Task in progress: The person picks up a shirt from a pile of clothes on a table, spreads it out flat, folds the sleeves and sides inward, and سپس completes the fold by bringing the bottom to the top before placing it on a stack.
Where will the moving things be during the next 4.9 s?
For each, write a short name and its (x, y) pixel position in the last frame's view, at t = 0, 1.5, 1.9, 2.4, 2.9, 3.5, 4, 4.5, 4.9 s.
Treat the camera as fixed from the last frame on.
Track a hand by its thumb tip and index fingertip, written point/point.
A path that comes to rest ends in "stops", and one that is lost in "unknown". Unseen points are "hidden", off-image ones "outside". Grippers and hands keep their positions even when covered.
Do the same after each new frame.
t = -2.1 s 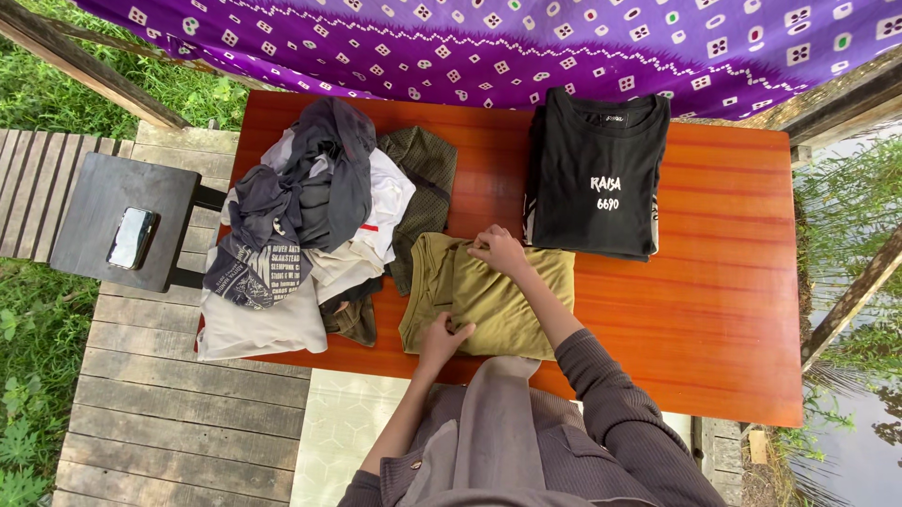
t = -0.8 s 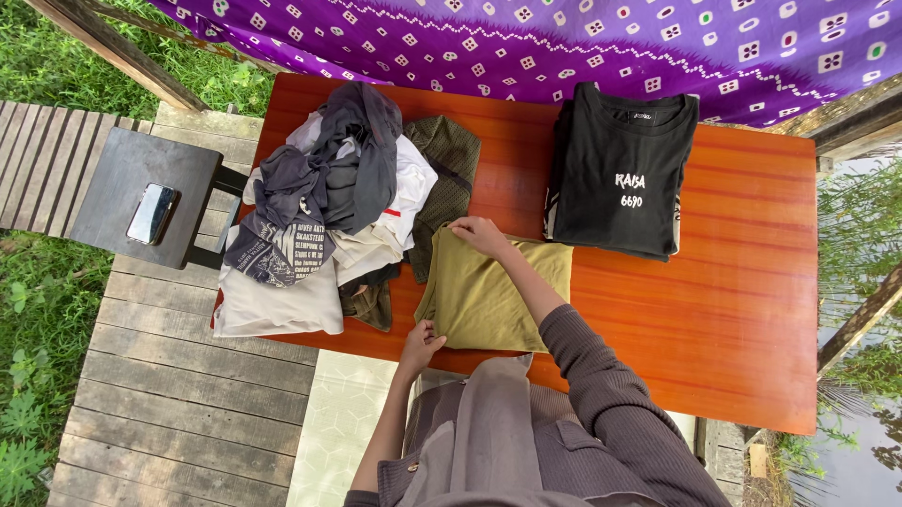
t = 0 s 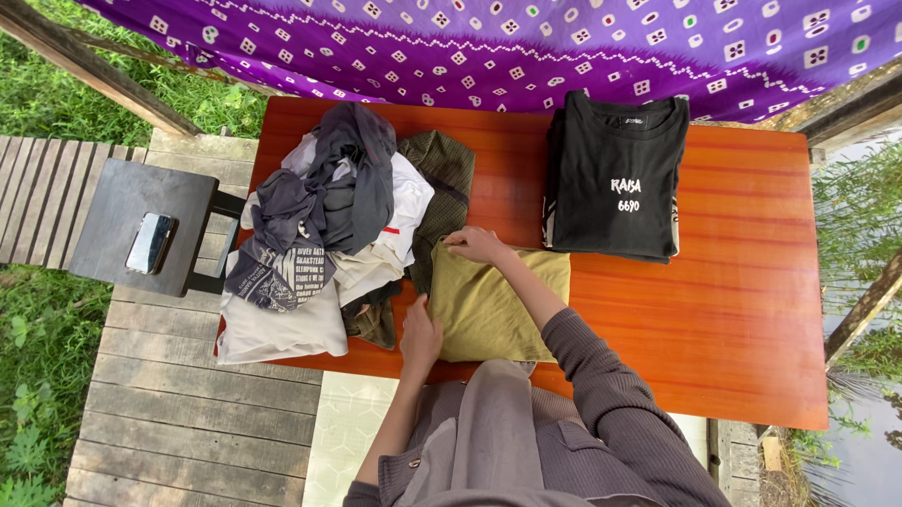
olive green t-shirt with yellow print: (499, 303) (500, 304) (500, 304) (498, 303) (513, 292) (496, 282) (497, 288) (486, 281) (487, 281)
left hand: (434, 319)/(426, 300) (466, 262)/(468, 246) (457, 256)/(462, 247) (435, 261)/(459, 248) (436, 268)/(455, 245) (443, 267)/(444, 253) (451, 234)/(440, 209) (446, 327)/(434, 329) (435, 322)/(431, 330)
right hand: (447, 249)/(447, 241) (471, 324)/(481, 289) (443, 360)/(443, 328) (438, 366)/(443, 330) (493, 302)/(491, 298) (575, 258)/(560, 252) (550, 240)/(558, 219) (534, 330)/(547, 335) (540, 325)/(539, 324)

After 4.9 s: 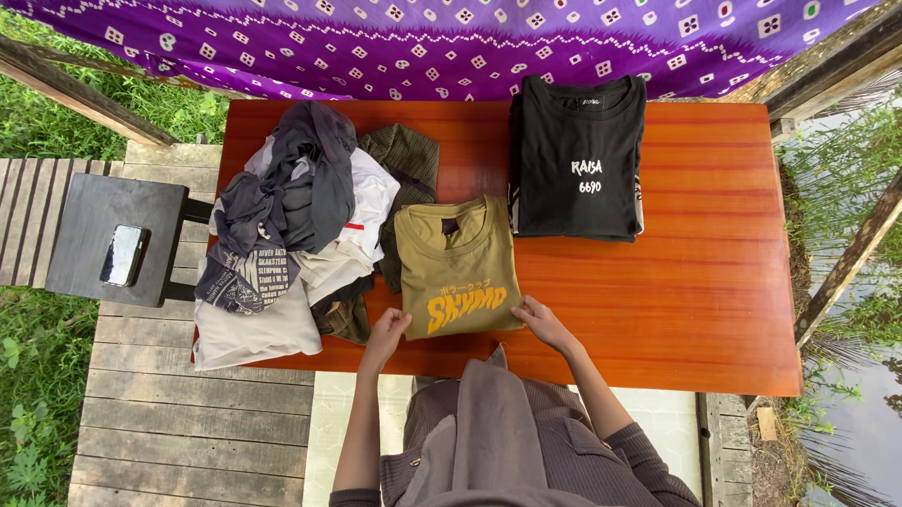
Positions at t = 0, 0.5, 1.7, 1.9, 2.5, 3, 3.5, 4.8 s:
olive green t-shirt with yellow print: (458, 269) (463, 281) (464, 280) (462, 279) (459, 281) (452, 289) (511, 230) (589, 158)
left hand: (409, 313)/(406, 321) (422, 315)/(416, 317) (470, 263)/(465, 234) (468, 262)/(462, 231) (428, 309)/(401, 292) (423, 293)/(414, 279) (469, 229)/(462, 201) (535, 180)/(533, 159)
right hand: (513, 308)/(513, 308) (529, 320)/(525, 319) (469, 292)/(479, 259) (474, 292)/(481, 262) (499, 299)/(516, 276) (484, 290)/(484, 268) (564, 242)/(560, 210) (650, 181)/(640, 177)

